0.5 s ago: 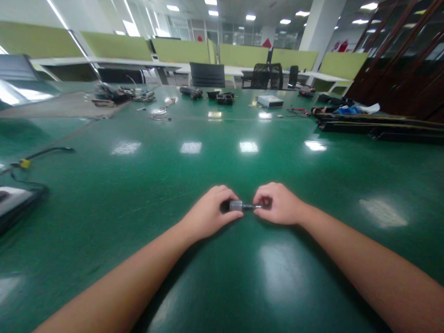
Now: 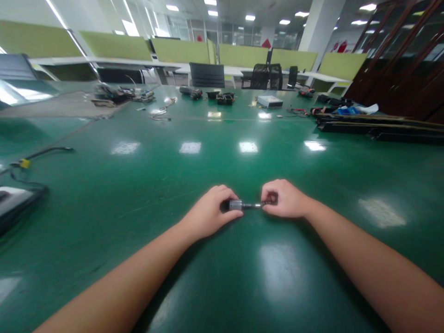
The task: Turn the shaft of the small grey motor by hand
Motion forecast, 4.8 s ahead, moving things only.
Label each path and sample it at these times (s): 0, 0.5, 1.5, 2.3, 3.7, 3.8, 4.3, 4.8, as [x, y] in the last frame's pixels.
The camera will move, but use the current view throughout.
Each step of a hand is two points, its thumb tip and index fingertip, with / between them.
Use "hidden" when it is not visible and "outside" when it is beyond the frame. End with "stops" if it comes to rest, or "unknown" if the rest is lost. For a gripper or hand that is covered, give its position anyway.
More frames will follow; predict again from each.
right hand: [266, 208]/[265, 206] [249, 212]/[250, 210] [250, 210]/[248, 208] [252, 210]/[251, 209] [266, 209]/[266, 207] [261, 209]/[260, 207] [252, 210]/[247, 206] [251, 211]/[248, 208]

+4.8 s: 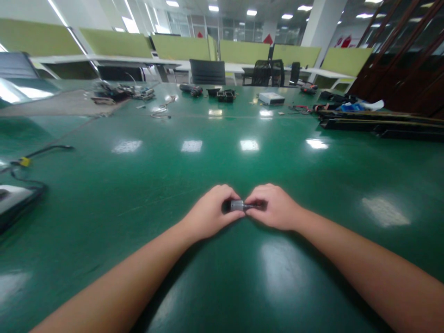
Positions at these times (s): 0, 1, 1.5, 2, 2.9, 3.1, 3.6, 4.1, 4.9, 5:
right hand: [249, 212]/[246, 209] [249, 212]/[249, 211] [255, 213]/[254, 210] [259, 212]/[259, 210] [249, 212]/[247, 210] [246, 213]/[244, 208] [248, 211]/[245, 208] [248, 210]/[246, 207] [252, 211]/[249, 208] [253, 211]/[250, 209]

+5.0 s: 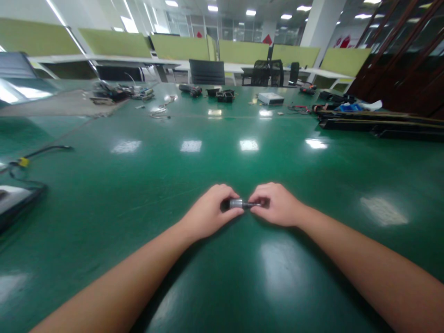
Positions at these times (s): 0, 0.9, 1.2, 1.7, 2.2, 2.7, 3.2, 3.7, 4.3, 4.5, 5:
right hand: [254, 210]/[250, 208] [263, 207]/[259, 206] [266, 205]/[262, 204] [251, 210]/[248, 208] [248, 210]/[243, 207] [248, 210]/[245, 209] [251, 210]/[247, 209] [255, 209]/[251, 208] [261, 204]/[258, 204] [264, 203]/[261, 203] [261, 205]/[259, 204]

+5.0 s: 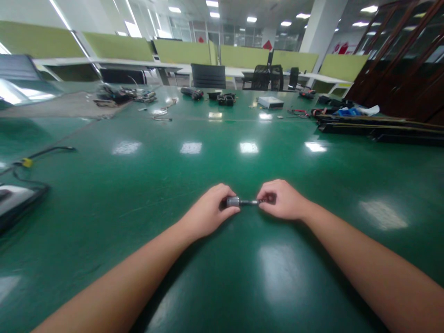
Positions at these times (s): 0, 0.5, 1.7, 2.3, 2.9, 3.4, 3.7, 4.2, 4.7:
right hand: [262, 206]/[259, 204] [251, 208]/[245, 204] [248, 209]/[248, 206] [253, 208]/[252, 206] [264, 207]/[263, 206] [250, 211]/[249, 208] [249, 210]/[245, 207] [248, 212]/[246, 210] [250, 212]/[248, 210]

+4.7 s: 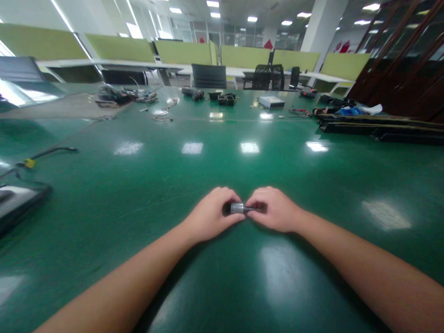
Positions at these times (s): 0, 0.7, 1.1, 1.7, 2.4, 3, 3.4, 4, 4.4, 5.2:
right hand: [250, 214]/[248, 212] [253, 214]/[251, 213] [255, 213]/[253, 212] [265, 207]/[262, 206] [250, 215]/[244, 211] [248, 214]/[245, 212] [249, 215]/[246, 212] [250, 215]/[248, 213] [252, 215]/[249, 213] [257, 209]/[254, 209]

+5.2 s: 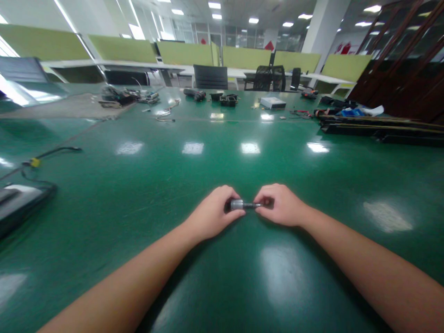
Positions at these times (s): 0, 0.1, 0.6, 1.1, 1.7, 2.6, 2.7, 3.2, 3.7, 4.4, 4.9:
right hand: [259, 209]/[256, 208] [261, 208]/[258, 208] [265, 207]/[263, 206] [252, 213]/[248, 210] [252, 213]/[250, 209] [252, 213]/[252, 212] [253, 214]/[253, 212] [254, 213]/[253, 211] [251, 212]/[252, 210] [256, 210]/[256, 209] [266, 208]/[266, 206]

